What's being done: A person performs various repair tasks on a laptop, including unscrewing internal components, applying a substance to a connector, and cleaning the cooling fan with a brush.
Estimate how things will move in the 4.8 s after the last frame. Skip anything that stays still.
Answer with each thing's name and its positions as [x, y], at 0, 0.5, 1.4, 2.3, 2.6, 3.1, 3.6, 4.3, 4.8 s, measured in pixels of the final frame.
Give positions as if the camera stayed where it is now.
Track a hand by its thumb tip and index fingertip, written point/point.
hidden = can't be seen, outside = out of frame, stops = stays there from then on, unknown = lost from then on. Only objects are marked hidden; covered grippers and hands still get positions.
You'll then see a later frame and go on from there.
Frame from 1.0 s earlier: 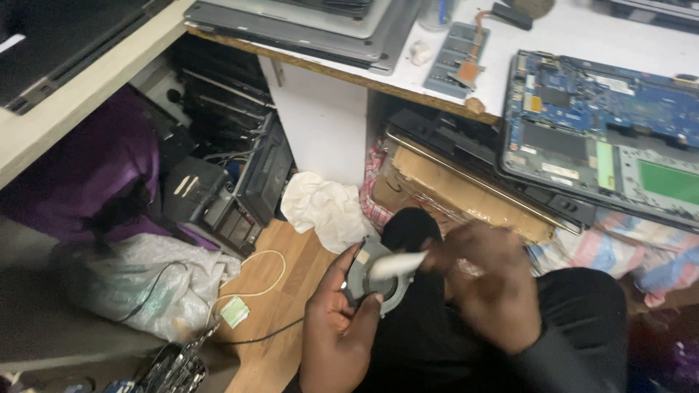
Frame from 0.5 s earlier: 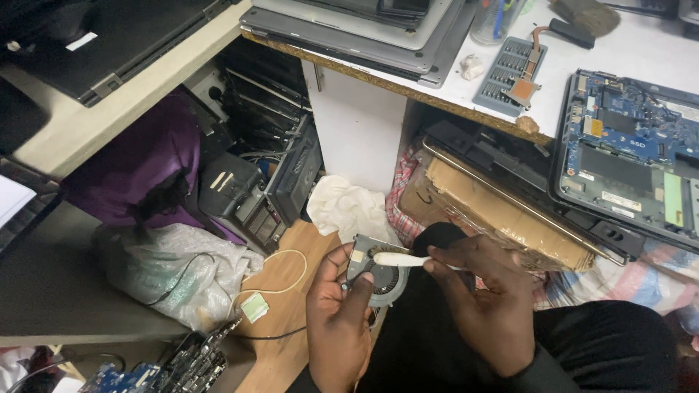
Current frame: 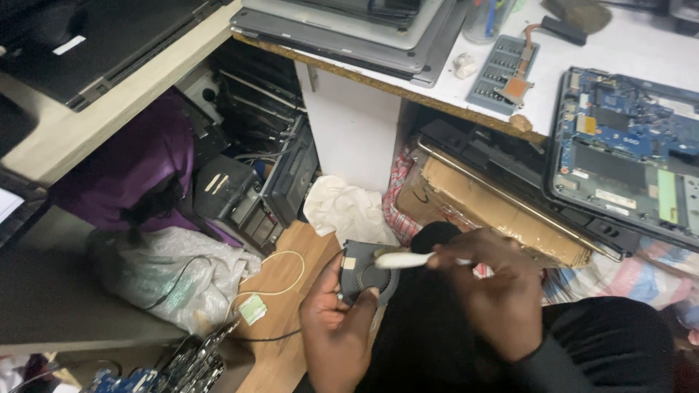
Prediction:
dark gray laptop cooling fan: [369, 273] [372, 268] [358, 276] [335, 271] [358, 289] [330, 274] [345, 281] [358, 273] [346, 271]
white toothbrush: [419, 260] [456, 249] [418, 265] [389, 253] [474, 239] [366, 285] [398, 278] [362, 291] [375, 243]
left hand: [376, 288]/[357, 248] [380, 282]/[360, 246] [366, 291]/[333, 248] [353, 280]/[336, 245] [346, 282]/[335, 247] [344, 281]/[326, 252] [355, 293]/[332, 259] [357, 291]/[336, 257] [355, 294]/[348, 245]
right hand: [427, 265]/[431, 271] [471, 260]/[466, 259] [424, 280]/[416, 274] [411, 272]/[403, 262] [472, 250]/[477, 254] [397, 294]/[393, 291] [411, 284]/[410, 282] [410, 292]/[399, 285] [403, 212]/[405, 238]

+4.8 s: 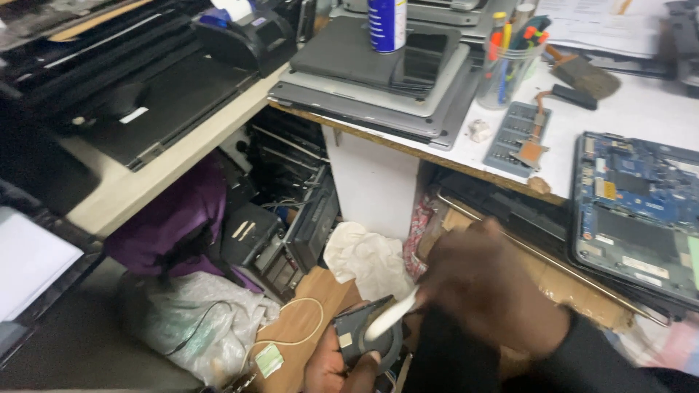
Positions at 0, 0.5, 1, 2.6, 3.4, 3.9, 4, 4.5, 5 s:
dark gray laptop cooling fan: [368, 333] [359, 339] [344, 333] [357, 325] [355, 333] [330, 328] [340, 329] [346, 327] [362, 331]
white toothbrush: [398, 311] [389, 331] [384, 343] [399, 340] [369, 343] [398, 329] [382, 356] [372, 345] [391, 319]
left hand: [378, 358]/[370, 306] [345, 332]/[335, 295] [347, 345]/[336, 314] [350, 329]/[340, 319] [351, 350]/[325, 316] [346, 340]/[318, 306] [351, 339]/[322, 305] [354, 335]/[318, 306] [362, 344]/[333, 309]

